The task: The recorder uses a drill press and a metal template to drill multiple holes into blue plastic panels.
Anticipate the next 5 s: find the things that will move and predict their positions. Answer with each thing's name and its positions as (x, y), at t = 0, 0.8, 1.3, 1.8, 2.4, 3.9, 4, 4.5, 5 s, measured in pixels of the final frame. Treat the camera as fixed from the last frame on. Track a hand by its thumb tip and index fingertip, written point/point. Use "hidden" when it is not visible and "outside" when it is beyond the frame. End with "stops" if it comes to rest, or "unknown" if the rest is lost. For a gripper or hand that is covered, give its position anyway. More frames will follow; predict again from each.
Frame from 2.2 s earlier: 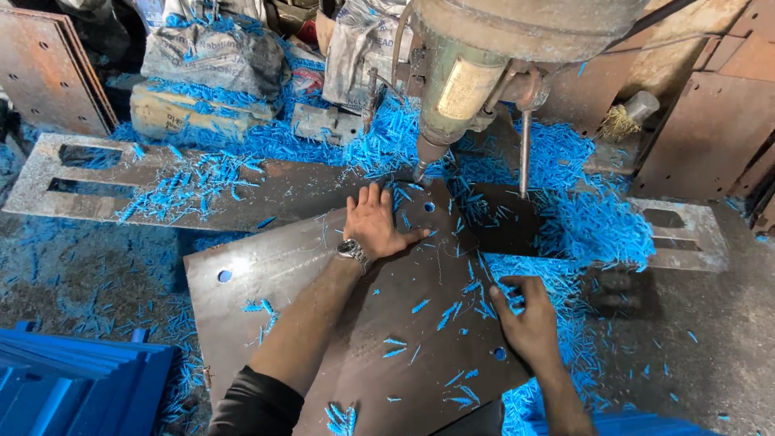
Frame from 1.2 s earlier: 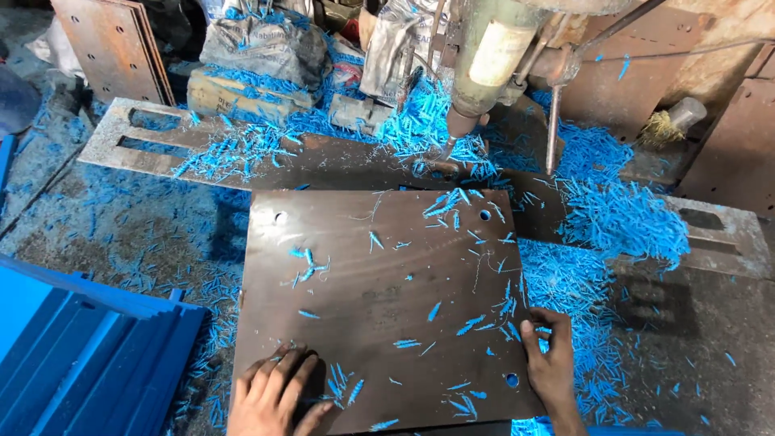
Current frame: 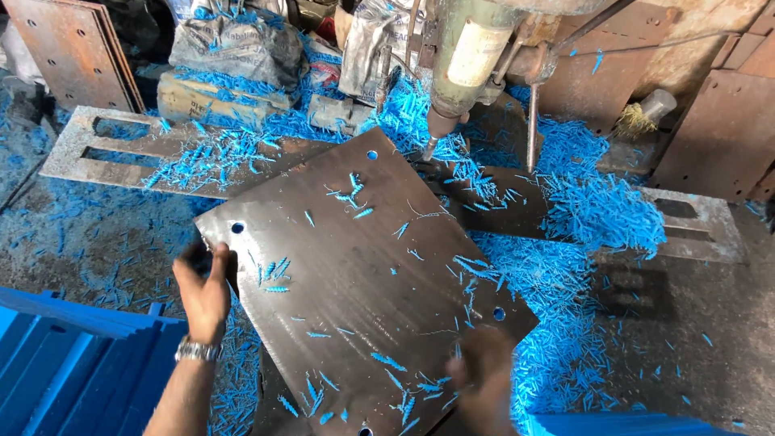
brown metal template plate: (366, 291) (345, 318) (370, 313) (389, 295) stops
drill press feed handle: (539, 67) (539, 67) (539, 67) (539, 67) (539, 67) (546, 78) (546, 77) (560, 113) (558, 121)
left hand: (226, 248)/(200, 246) (214, 275)/(209, 264) (259, 248)/(249, 234) (271, 231)/(259, 221) (303, 208)/(280, 187) (407, 180)/(386, 160) stops
right hand: (453, 366)/(461, 347) (487, 414)/(501, 415) (513, 408)/(508, 415) (516, 402)/(534, 355) (517, 404)/(536, 361) (730, 24)/(702, 68) (705, 55)/(689, 70) (589, 196)/(593, 184) (575, 204)/(578, 195)

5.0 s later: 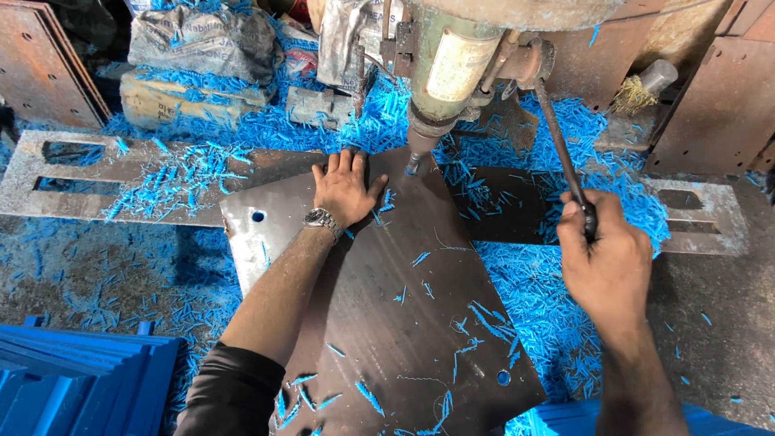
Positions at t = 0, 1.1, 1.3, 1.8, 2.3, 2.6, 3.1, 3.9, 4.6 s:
drill press feed handle: (550, 115) (542, 119) (540, 118) (538, 117) (536, 116) (533, 116) (530, 113) (526, 115) (524, 112)
right hand: (572, 212)/(574, 201) (551, 216)/(554, 211) (544, 217)/(549, 213) (537, 218)/(541, 213) (531, 217)/(540, 213) (523, 218)/(534, 214) (512, 213)/(525, 210) (502, 212)/(516, 209) (496, 204)/(512, 198)

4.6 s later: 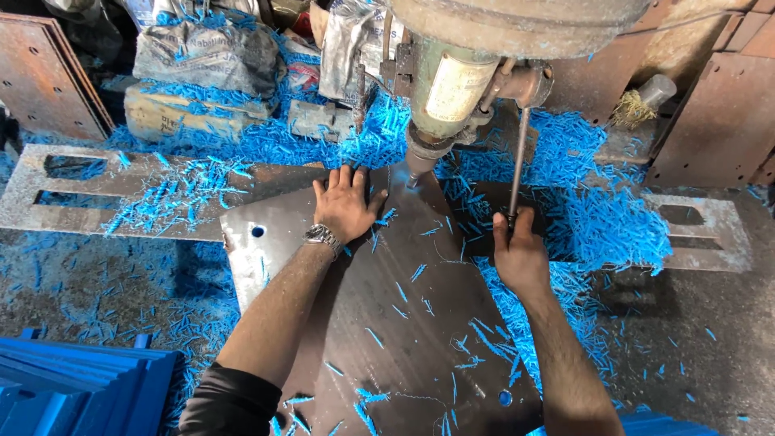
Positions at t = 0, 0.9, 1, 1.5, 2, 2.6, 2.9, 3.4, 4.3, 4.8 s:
drill press feed handle: (523, 131) (520, 131) (520, 128) (519, 129) (517, 127) (514, 126) (513, 126) (512, 124) (509, 120) (508, 113)
right hand: (496, 221)/(511, 215) (488, 206)/(505, 205) (490, 207)/(508, 205) (486, 195)/(506, 194) (482, 190)/(506, 187) (479, 177)/(502, 177) (478, 171)/(501, 170) (477, 165)/(502, 162) (476, 146)/(505, 139) (481, 145)/(510, 130)

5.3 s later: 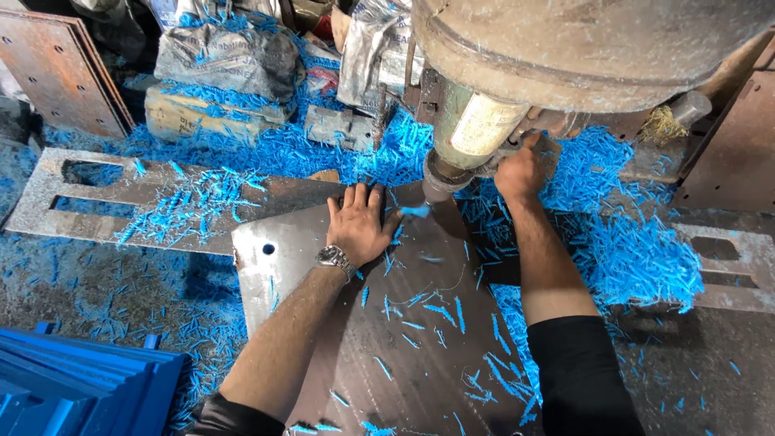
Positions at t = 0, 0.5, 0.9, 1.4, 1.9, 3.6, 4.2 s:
brown metal template plate: (392, 333) (391, 329) (394, 330) (395, 328) (396, 328) (391, 367) (385, 379)
drill press feed handle: (539, 124) (537, 127) (539, 130) (544, 133) (548, 135) (578, 164) (578, 164)
left hand: (397, 217)/(378, 192) (394, 215)/(376, 190) (397, 216)/(378, 191) (400, 217)/(381, 191) (401, 219)/(382, 193) (321, 235)/(295, 225) (236, 303)/(205, 316)
right hand: (506, 158)/(522, 150) (513, 140)/(517, 132) (514, 134)/(522, 134) (542, 115)/(527, 106) (548, 113)/(536, 102) unknown

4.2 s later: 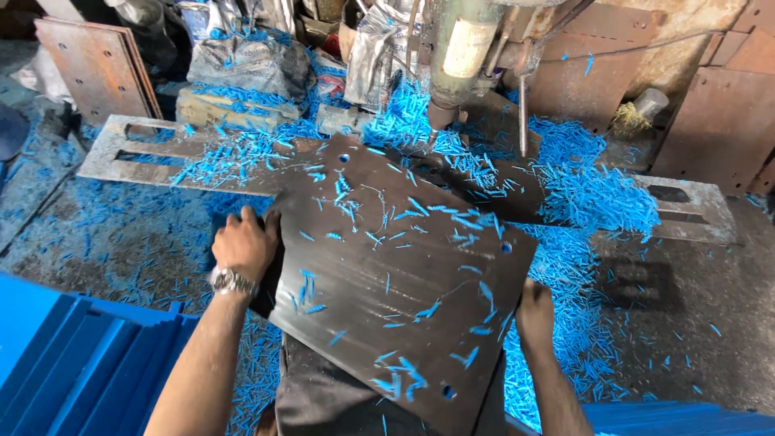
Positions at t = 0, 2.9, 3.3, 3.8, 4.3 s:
brown metal template plate: (394, 281) outside (631, 295) (596, 282) (597, 269)
blue plastic panel: hidden (401, 317) (394, 317) (367, 336) (376, 331)
left hand: (275, 214)/(250, 226) (547, 319)/(538, 308) (305, 295)/(300, 281) (220, 325)/(216, 326) (247, 336)/(232, 328)
right hand: (529, 283)/(526, 291) outside (722, 258)/(714, 255) (649, 252)/(642, 254) (626, 263)/(608, 273)

